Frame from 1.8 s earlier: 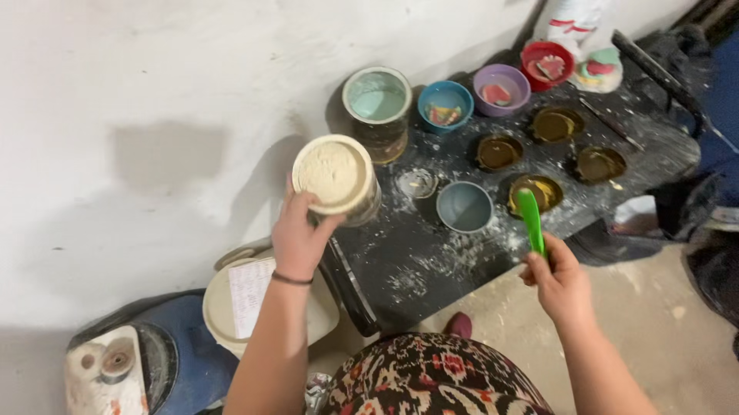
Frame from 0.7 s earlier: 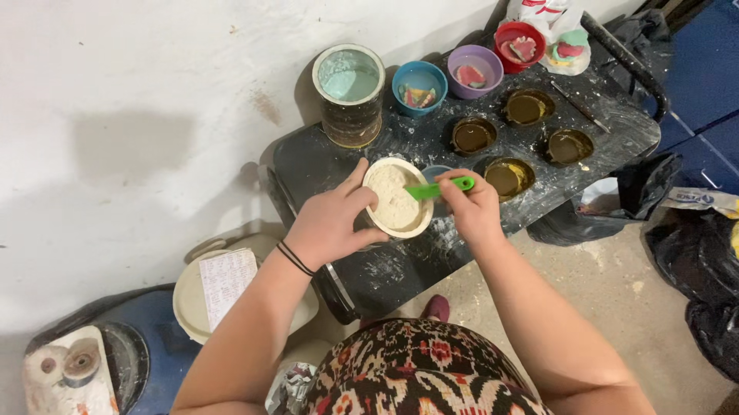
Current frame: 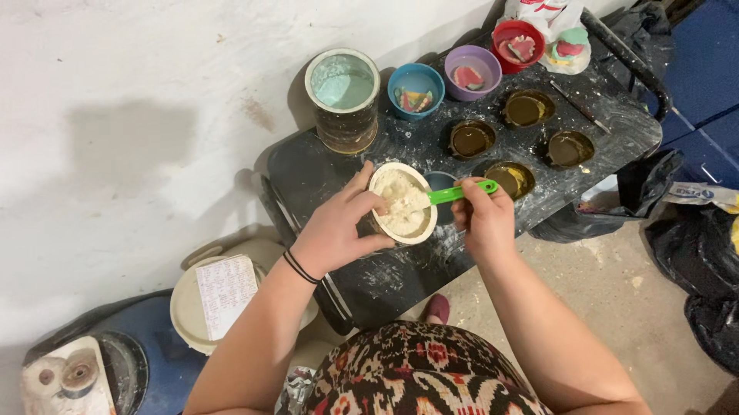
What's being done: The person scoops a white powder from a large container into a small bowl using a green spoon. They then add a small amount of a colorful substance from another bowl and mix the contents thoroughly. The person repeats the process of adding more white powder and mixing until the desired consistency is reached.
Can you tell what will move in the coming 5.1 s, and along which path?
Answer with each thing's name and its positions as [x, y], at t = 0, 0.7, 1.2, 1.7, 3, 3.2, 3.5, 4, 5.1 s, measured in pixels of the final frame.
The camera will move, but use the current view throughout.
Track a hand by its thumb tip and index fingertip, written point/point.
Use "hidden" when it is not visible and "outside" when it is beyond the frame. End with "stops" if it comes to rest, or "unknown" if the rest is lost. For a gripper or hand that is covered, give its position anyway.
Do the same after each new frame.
large canister of cream powder: [395, 205] [392, 204] [393, 209] [393, 208] [375, 212] [361, 213] [373, 214] [390, 208] [383, 199]
green plastic spatula: [453, 195] [466, 201] [437, 200] [441, 198] [441, 178] [434, 176] [419, 188] [431, 200] [468, 195]
left hand: [394, 244]/[382, 215] [387, 239]/[374, 213] [393, 245]/[379, 218] [394, 247]/[380, 219] [367, 248]/[347, 228] [350, 249]/[327, 234] [366, 256]/[345, 238] [392, 248]/[376, 222] [379, 237]/[361, 216]
right hand: [466, 182]/[459, 184] [467, 209]/[465, 198] [439, 193]/[434, 190] [450, 183]/[445, 186] [463, 182]/[456, 167] [459, 181]/[452, 166] [435, 193]/[431, 179] [433, 190]/[426, 189] [472, 203]/[468, 193]

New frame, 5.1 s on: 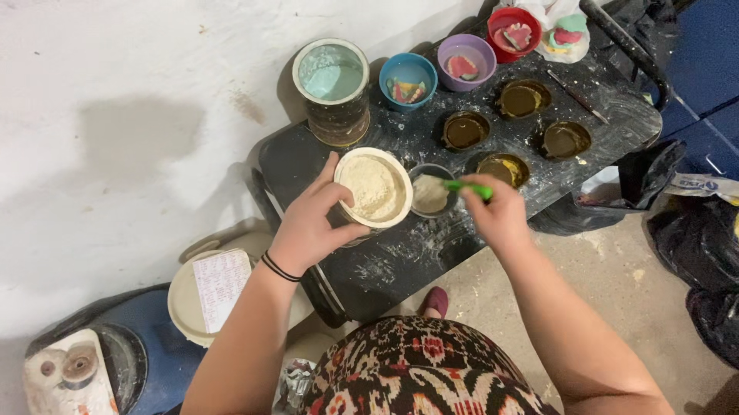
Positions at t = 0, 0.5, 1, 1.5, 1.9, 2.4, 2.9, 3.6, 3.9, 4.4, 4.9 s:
large canister of cream powder: [371, 191] [384, 200] [381, 199] [367, 189] [370, 192] [373, 195] [380, 198] [385, 198] [368, 190] [364, 193] [283, 149]
green plastic spatula: [460, 187] [425, 190] [434, 189] [474, 173] [463, 184] [459, 184] [441, 180] [440, 186] [491, 171] [459, 192] [463, 199]
left hand: [367, 230]/[349, 208] [387, 243]/[372, 216] [385, 240]/[369, 216] [363, 227]/[345, 206] [363, 231]/[347, 209] [366, 231]/[348, 211] [378, 237]/[361, 215] [388, 239]/[372, 214] [364, 230]/[346, 206] [362, 232]/[343, 212] [292, 174]/[271, 167]
right hand: [464, 195]/[459, 185] [425, 191]/[420, 185] [444, 177]/[438, 178] [492, 165]/[488, 163] [474, 185]/[469, 178] [467, 187]/[462, 182] [453, 178]/[450, 170] [456, 174]/[449, 172] [518, 160]/[515, 159] [462, 195]/[459, 190] [476, 226]/[476, 187]

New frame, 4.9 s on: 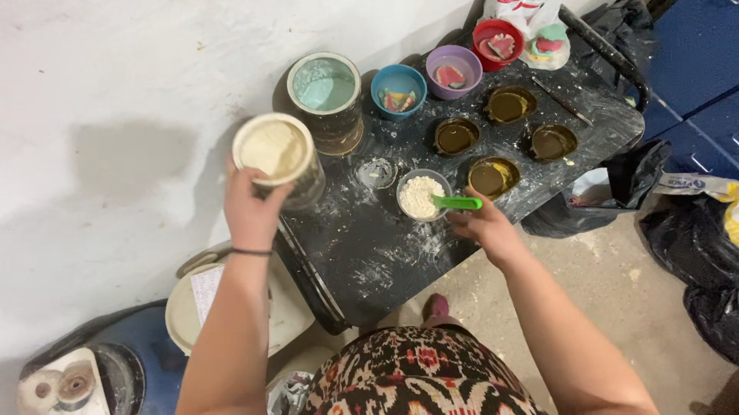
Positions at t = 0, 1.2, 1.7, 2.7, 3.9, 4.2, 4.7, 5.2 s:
large canister of cream powder: [278, 160] [267, 145] stops
green plastic spatula: [455, 203] [448, 231] stops
small grey mixing bowl: [423, 196] [433, 195] [440, 200] stops
blue bowl with dental impression: [398, 91] [407, 83] [484, 125] [490, 163] [489, 158] [475, 145] [413, 101] [408, 101]
left hand: [288, 183]/[267, 178] [403, 195]/[404, 181] [414, 197]/[414, 182] [413, 205]/[411, 184] [414, 208]/[411, 189] [406, 209]/[402, 192] [391, 241]/[384, 220] [437, 227]/[411, 176]
right hand: [469, 228]/[467, 191] [417, 122]/[422, 108] [490, 172]/[497, 152] [501, 201]/[509, 186] [500, 195]/[509, 182] [488, 183]/[495, 171] [418, 134]/[430, 124] [458, 242]/[443, 206]

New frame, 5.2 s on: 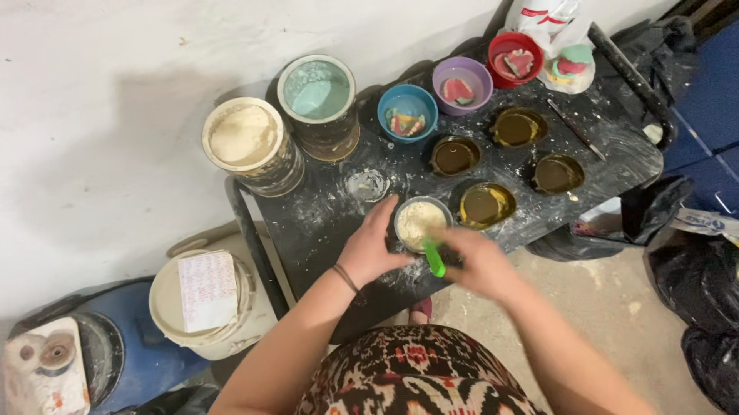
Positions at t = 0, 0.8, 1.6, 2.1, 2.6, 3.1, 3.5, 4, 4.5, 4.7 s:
green plastic spatula: [433, 256] [449, 242] [459, 222] [460, 229] [453, 233] [450, 235] [459, 235] [456, 235] [446, 232] [461, 210]
left hand: [414, 256]/[397, 195] [429, 257]/[415, 196] [428, 251]/[415, 201] [429, 251]/[414, 197] [430, 249]/[418, 204] [430, 254]/[415, 198] [429, 248]/[418, 208] [429, 253]/[415, 201] stops
right hand: [436, 272]/[425, 234] [430, 250]/[425, 241] [441, 231]/[437, 227] [441, 238]/[436, 232] [437, 240]/[432, 235] [431, 246]/[427, 237] [441, 242]/[438, 235] [438, 244]/[433, 234] [425, 244]/[424, 233] [440, 223]/[436, 217]

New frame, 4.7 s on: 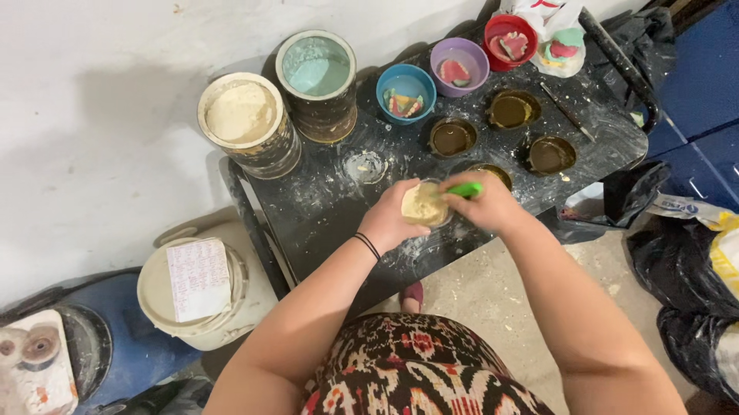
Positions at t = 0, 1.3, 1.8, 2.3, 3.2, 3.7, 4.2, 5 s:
green plastic spatula: [460, 190] [438, 239] [468, 267] [453, 224] [477, 202] [463, 185] [455, 175] [452, 198]
small grey mixing bowl: [426, 204] [430, 208] [433, 209] [435, 207] [431, 214] [422, 204] [405, 199] [424, 200]
left hand: [430, 229]/[415, 182] [428, 237]/[428, 168] [432, 234]/[428, 169] [445, 235]/[432, 168] [434, 249]/[384, 192] [414, 223]/[401, 186] [361, 172]/[399, 169] [408, 179]/[417, 167]
right hand: [442, 201]/[438, 195] [434, 248]/[429, 234] [468, 286]/[462, 272] [468, 226]/[462, 219] [493, 230]/[488, 201] [460, 210]/[453, 200] [476, 208]/[464, 189] [476, 213]/[482, 212]

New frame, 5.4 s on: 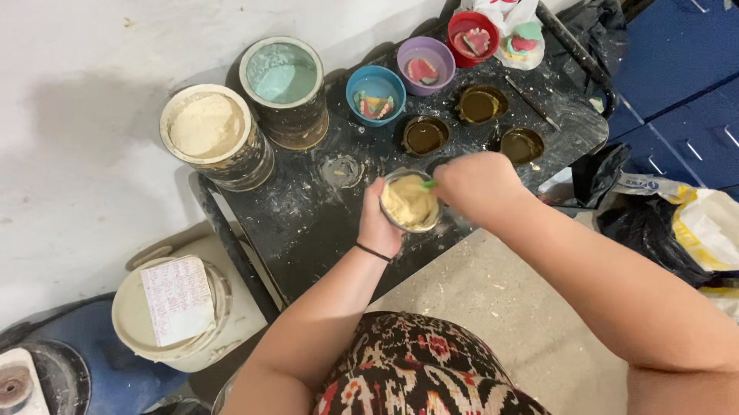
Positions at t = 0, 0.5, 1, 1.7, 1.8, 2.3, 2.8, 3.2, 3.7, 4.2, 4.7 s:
green plastic spatula: [430, 184] [422, 206] [427, 208] [429, 199] [429, 198] [434, 191] [441, 203] [438, 201] [433, 190] [436, 204] [436, 187]
left hand: [379, 176]/[404, 172] [378, 177]/[398, 177] [377, 177]/[394, 178] [386, 180]/[404, 184] [387, 179]/[405, 180] [393, 182]/[409, 185] [392, 179]/[409, 184] [389, 174]/[406, 177] [393, 175]/[409, 181] stops
right hand: [444, 184]/[456, 188] [443, 203]/[449, 216] [453, 208]/[459, 220] [464, 194]/[471, 208] [452, 202]/[457, 217] [462, 189]/[466, 201] [465, 206]/[472, 221] [464, 197]/[467, 209] [452, 187]/[462, 198] [452, 207]/[465, 210] [450, 192]/[464, 195]

